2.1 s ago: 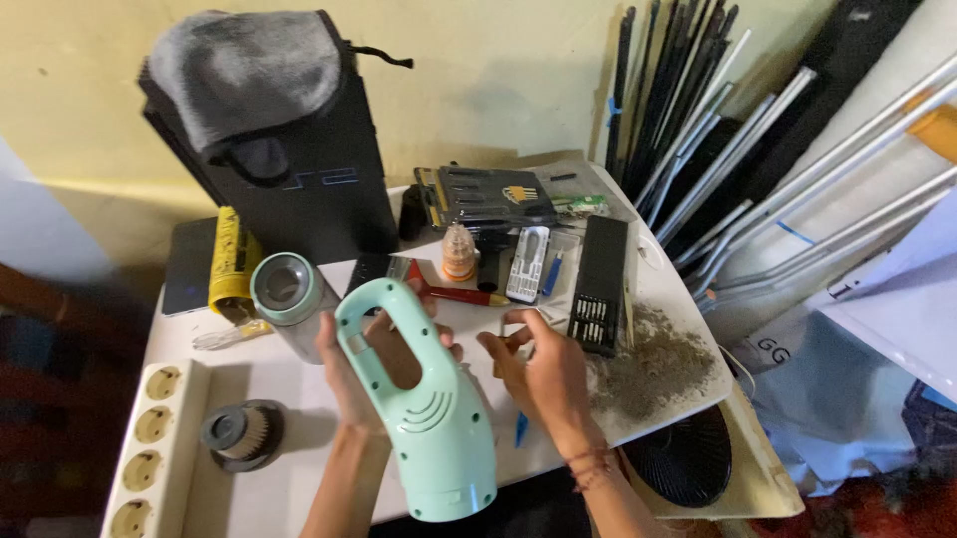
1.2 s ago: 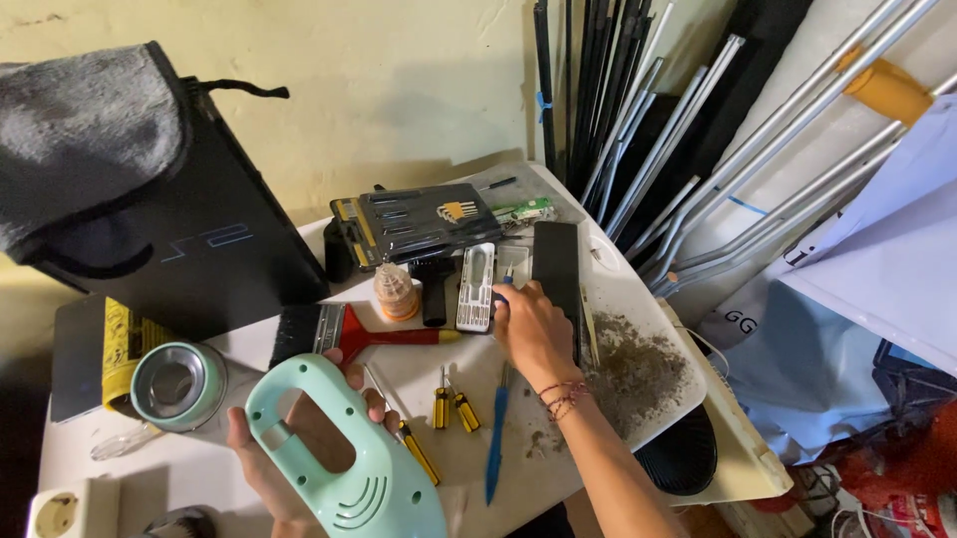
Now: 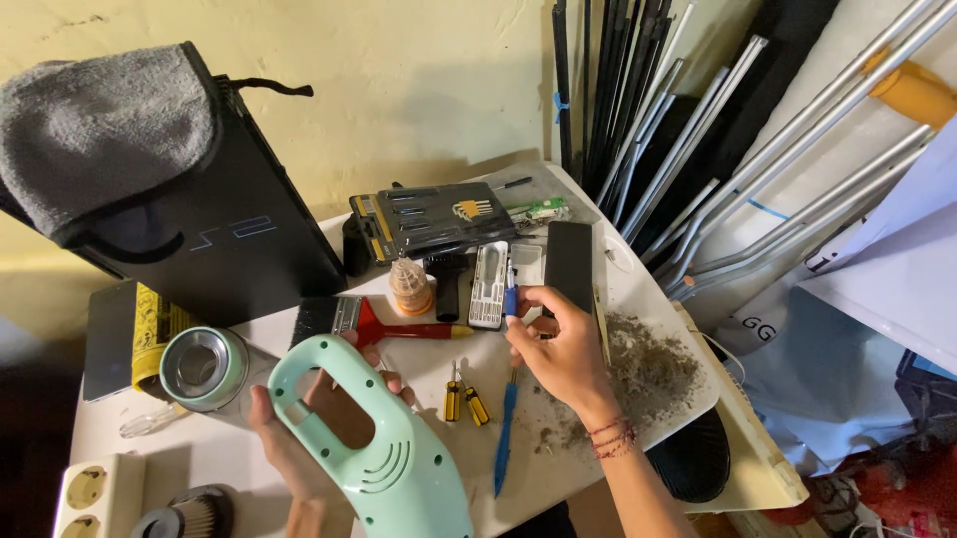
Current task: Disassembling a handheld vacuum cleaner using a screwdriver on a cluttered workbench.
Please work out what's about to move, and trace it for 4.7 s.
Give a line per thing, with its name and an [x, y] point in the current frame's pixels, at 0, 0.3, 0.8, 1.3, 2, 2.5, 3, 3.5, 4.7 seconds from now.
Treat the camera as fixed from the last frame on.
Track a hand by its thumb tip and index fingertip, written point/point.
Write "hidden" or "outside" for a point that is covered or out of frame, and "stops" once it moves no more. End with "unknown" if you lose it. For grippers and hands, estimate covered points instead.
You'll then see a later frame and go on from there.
mint green handheld vacuum body: [374, 445] [397, 431] [395, 449] [407, 454] [394, 466] [391, 474] [398, 474] [396, 465] [361, 457]
dark blue-handled screwdriver: [511, 296] [491, 342] [448, 446] [430, 469] [438, 484] [447, 491] [414, 490] [409, 491] [417, 432]
left hand: [246, 389]/[356, 343] [282, 363]/[374, 326] [268, 370]/[388, 316] [303, 373]/[409, 335] [297, 399]/[390, 335] [290, 401]/[399, 340] [290, 398]/[381, 331] [287, 392]/[384, 333] [450, 347]/[421, 336]
right hand: [508, 322]/[509, 302] [495, 361]/[491, 352] [449, 467]/[439, 434] [437, 493]/[430, 452] [414, 527]/[393, 483] [394, 537]/[380, 490] [415, 510]/[403, 470] [415, 509]/[402, 485] [438, 420]/[402, 455]

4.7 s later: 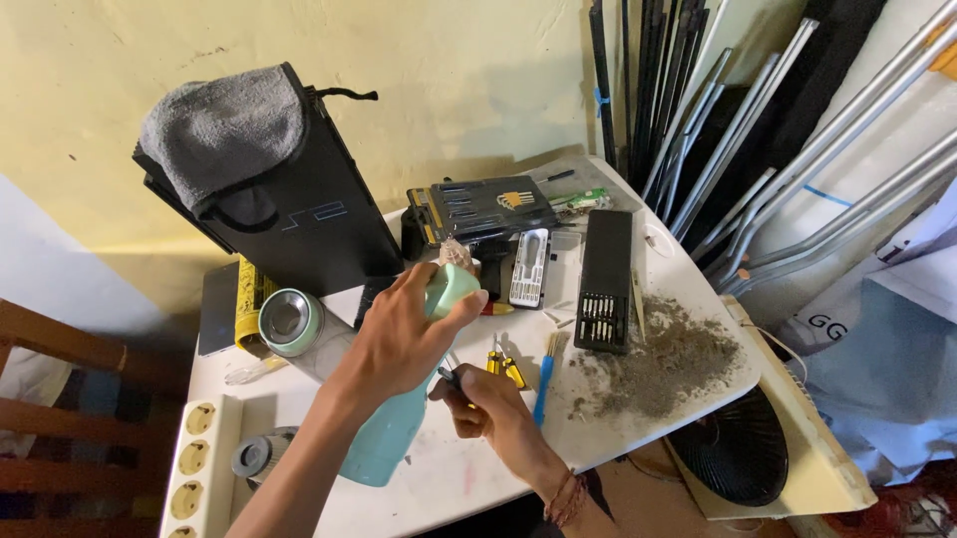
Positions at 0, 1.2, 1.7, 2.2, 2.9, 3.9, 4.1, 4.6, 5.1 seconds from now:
dark blue-handled screwdriver: [452, 380] [466, 386] [466, 386] [460, 388] [465, 386] [476, 395] [457, 387] [495, 377] [500, 369]
left hand: [476, 296]/[455, 295] [485, 301]/[450, 291] [485, 304]/[456, 290] [484, 308]/[441, 287] [480, 309]/[433, 289] [482, 305]/[435, 277] [474, 309]/[427, 278] [470, 311]/[414, 270] [310, 293]/[420, 276]
right hand: [470, 370]/[439, 400] [446, 383]/[459, 381] [447, 380]/[456, 381] [433, 386]/[448, 382] [439, 384]/[454, 378] [476, 353]/[458, 372] [478, 343]/[452, 386] [510, 340]/[491, 376] [509, 360]/[470, 349]

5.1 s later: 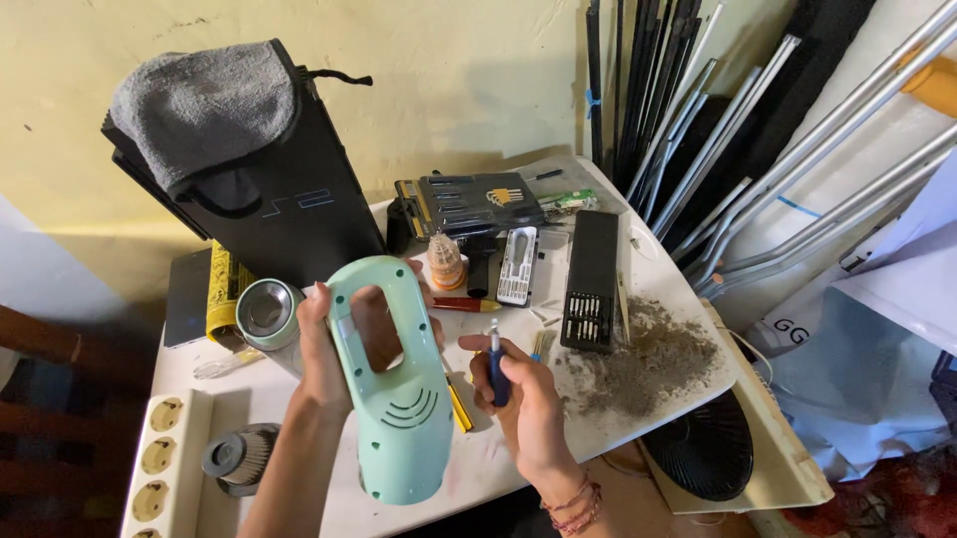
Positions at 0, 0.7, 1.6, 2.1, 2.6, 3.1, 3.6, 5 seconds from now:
mint green handheld vacuum body: [393, 380] [402, 383] [401, 364] [409, 369] [418, 370] stops
left hand: [311, 286]/[421, 272] [291, 295]/[412, 261] [400, 380]/[429, 286] [407, 392]/[438, 293] [423, 394]/[445, 301] [430, 399]/[446, 316] [410, 397]/[445, 299] [427, 394]/[444, 317]
right hand: [508, 360]/[467, 347] [475, 386]/[468, 362] [498, 360]/[467, 342] [468, 363]/[472, 339] [473, 356]/[484, 334] [480, 352]/[488, 349] [479, 363]/[484, 337] [492, 354]/[477, 372]

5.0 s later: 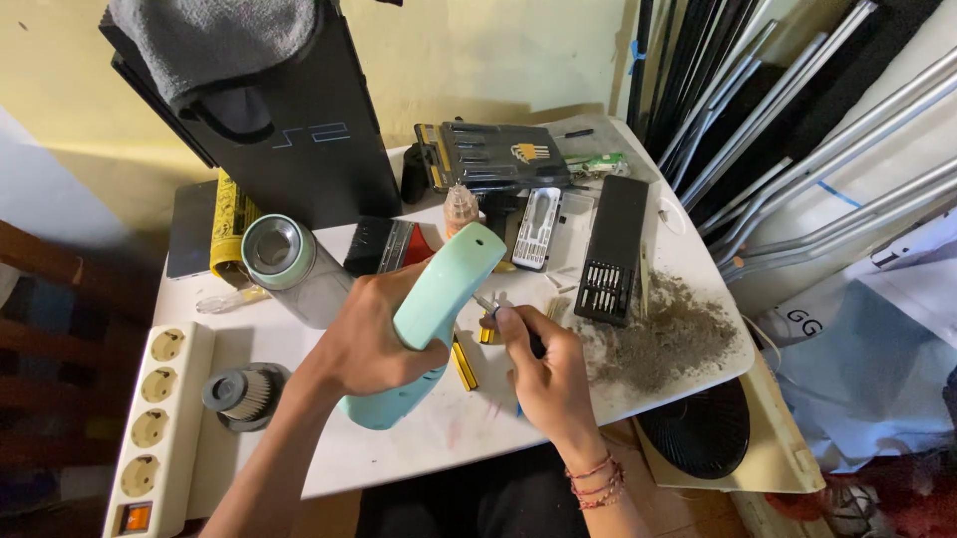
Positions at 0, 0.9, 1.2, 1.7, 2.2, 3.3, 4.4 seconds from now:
mint green handheld vacuum body: [426, 326] [423, 335] [418, 333] [427, 337] [432, 340] [437, 349] [429, 352]
dark blue-handled screwdriver: [522, 332] [522, 342] [516, 341] [504, 344] stops
left hand: [435, 351]/[457, 273] [428, 367]/[445, 256] [425, 364]/[448, 259] [428, 367]/[447, 257] [431, 375]/[453, 261] [435, 383]/[458, 270] [436, 385]/[454, 278]
right hand: [504, 317]/[485, 334] [492, 325]/[488, 335] [494, 319]/[485, 313] [475, 331]/[492, 333] [471, 334]/[487, 334] [471, 341]/[475, 324] [467, 342]/[480, 322]

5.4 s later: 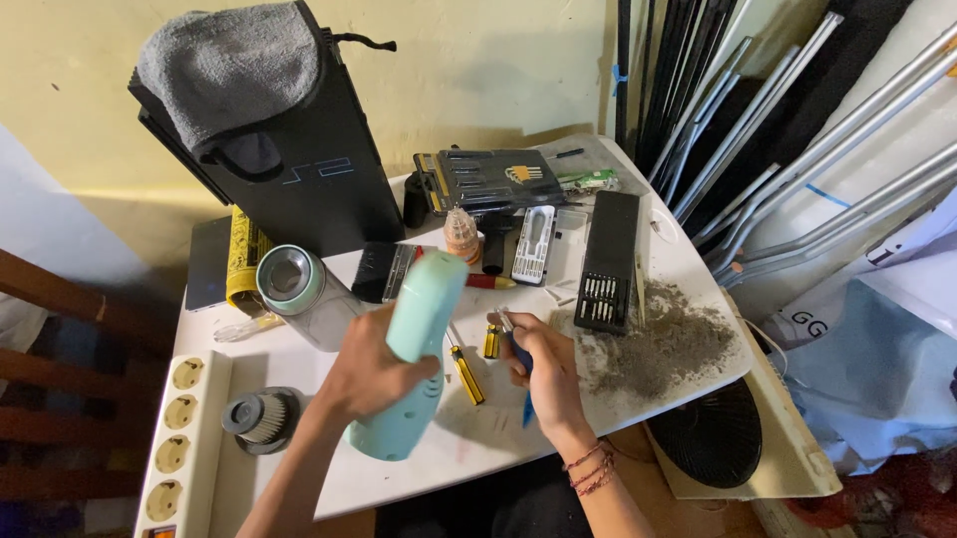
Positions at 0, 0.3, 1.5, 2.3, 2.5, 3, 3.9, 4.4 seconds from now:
mint green handheld vacuum body: [410, 356] [393, 342] [389, 338] [416, 319] [423, 318] [413, 313] [373, 317] [391, 321]
dark blue-handled screwdriver: [517, 347] [499, 341] [488, 363] [493, 374] [505, 368] [512, 358] [514, 367] [509, 366]
left hand: [427, 372]/[428, 307] [383, 357]/[432, 265] [367, 355]/[409, 246] [413, 321]/[438, 259] [431, 332]/[452, 287] [405, 319]/[438, 277] [390, 346]/[406, 273] [436, 361]/[419, 290]
right hand: [519, 332]/[495, 327] [487, 344]/[476, 312] [479, 382]/[470, 368] [440, 419]/[463, 347] [477, 385]/[473, 337] [503, 374]/[479, 337] [498, 373]/[504, 353] [487, 369]/[497, 349]

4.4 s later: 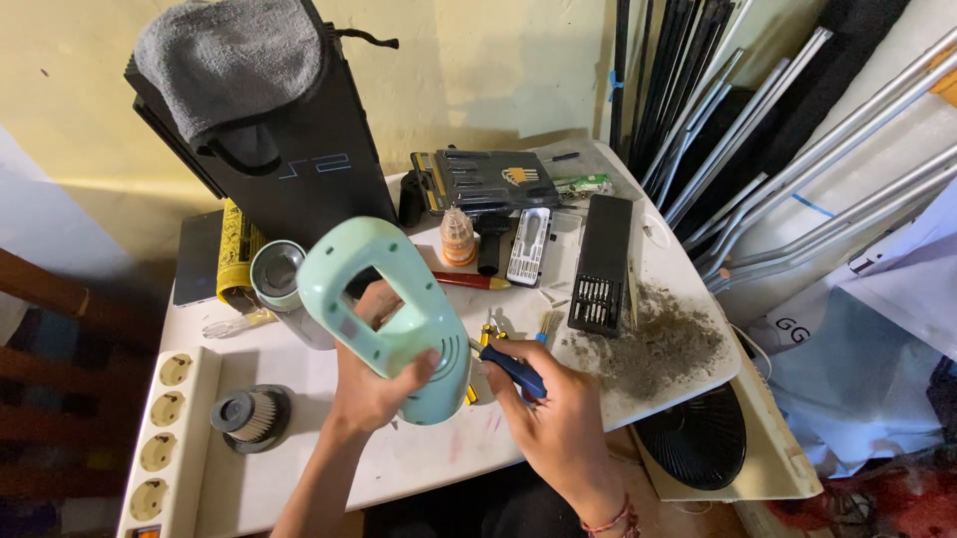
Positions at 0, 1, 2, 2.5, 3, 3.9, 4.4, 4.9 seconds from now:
mint green handheld vacuum body: [392, 320] [385, 338] [393, 333] [337, 332] [351, 328] [386, 366] [386, 376] [376, 380]
dark blue-handled screwdriver: [510, 368] [493, 369] [504, 368] [510, 372] [485, 368] [481, 365] [454, 360] [449, 353]
left hand: [436, 361]/[420, 289] [429, 379]/[413, 315] [435, 372]/[416, 314] [363, 362]/[369, 277] [358, 353]/[385, 277] [370, 358]/[398, 321] [343, 383]/[392, 350] [334, 387]/[386, 354]
right hand: [488, 370]/[497, 350] [469, 371]/[479, 359] [481, 370]/[493, 352] [490, 365]/[493, 349] [484, 374]/[485, 363] [463, 369]/[470, 347] [440, 358]/[446, 337] [435, 380]/[443, 359]

